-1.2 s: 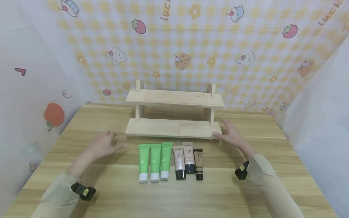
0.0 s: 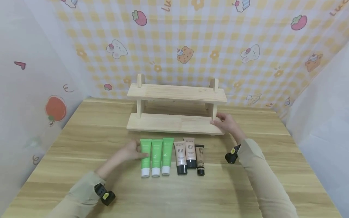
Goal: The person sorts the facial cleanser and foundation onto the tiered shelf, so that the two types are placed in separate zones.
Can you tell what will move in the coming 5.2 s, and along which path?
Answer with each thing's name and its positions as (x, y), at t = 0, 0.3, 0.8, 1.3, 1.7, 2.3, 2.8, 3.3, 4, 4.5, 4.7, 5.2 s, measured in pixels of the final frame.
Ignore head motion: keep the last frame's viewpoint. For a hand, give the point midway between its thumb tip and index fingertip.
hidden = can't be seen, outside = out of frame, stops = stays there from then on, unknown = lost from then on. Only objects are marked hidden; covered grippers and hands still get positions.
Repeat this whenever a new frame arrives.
green facial cleanser tube: (146, 157) (146, 158) (146, 157) (145, 155) (149, 148) (158, 137) (165, 131) (170, 120) (171, 111) (175, 100) (177, 94) (185, 82)
left hand: (143, 155) (143, 158) (143, 159) (143, 157) (146, 147) (155, 136) (162, 129) (167, 118) (168, 109) (172, 99) (174, 93) (183, 82)

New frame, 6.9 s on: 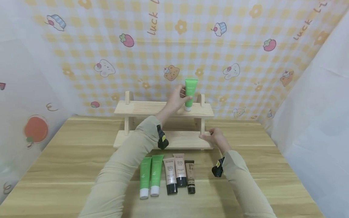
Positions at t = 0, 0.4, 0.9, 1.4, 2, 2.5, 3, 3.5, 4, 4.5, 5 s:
left hand: (188, 92) (190, 93) (189, 96) (181, 102) (173, 107) (163, 111) (155, 116) (147, 128) (142, 146) (138, 161) (140, 172)

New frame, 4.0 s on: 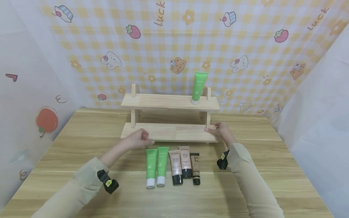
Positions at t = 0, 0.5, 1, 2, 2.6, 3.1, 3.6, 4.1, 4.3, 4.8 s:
green facial cleanser tube: (151, 168) (151, 168) (151, 167) (152, 167) (153, 163) (156, 157) (161, 151) (167, 141) (169, 140) (171, 134)
left hand: (148, 139) (144, 153) (147, 164) (150, 165) (151, 161) (155, 155) (161, 149) (166, 139) (168, 138) (170, 132)

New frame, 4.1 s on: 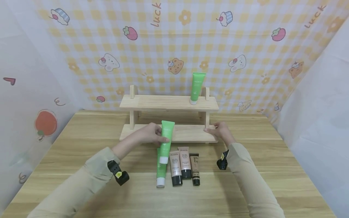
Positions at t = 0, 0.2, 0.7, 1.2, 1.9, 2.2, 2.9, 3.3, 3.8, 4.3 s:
green facial cleanser tube: (166, 142) (167, 140) (170, 135) (171, 127) (170, 116) (171, 112) (170, 98) (171, 92) (170, 89) (171, 89)
left hand: (165, 140) (166, 139) (169, 133) (170, 125) (169, 115) (169, 111) (169, 96) (169, 90) stops

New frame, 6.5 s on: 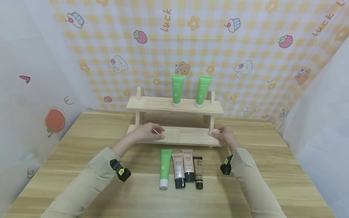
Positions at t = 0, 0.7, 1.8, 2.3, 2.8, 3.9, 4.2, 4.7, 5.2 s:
green facial cleanser tube: (165, 169) (165, 169) (166, 168) (166, 168) (165, 166) (162, 154) (161, 149) (158, 137) (152, 118)
left hand: (162, 135) (159, 150) (165, 164) (167, 165) (164, 163) (160, 149) (159, 143) (155, 133) (148, 115)

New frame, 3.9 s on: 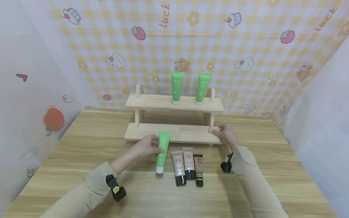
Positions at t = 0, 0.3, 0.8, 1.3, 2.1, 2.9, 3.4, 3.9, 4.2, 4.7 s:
green facial cleanser tube: (162, 153) (161, 148) (158, 136) (151, 117) (148, 97) (147, 88) stops
left hand: (160, 147) (158, 142) (154, 131) (148, 113) (144, 93) (143, 84) (143, 85) (140, 89) (137, 96) (139, 106)

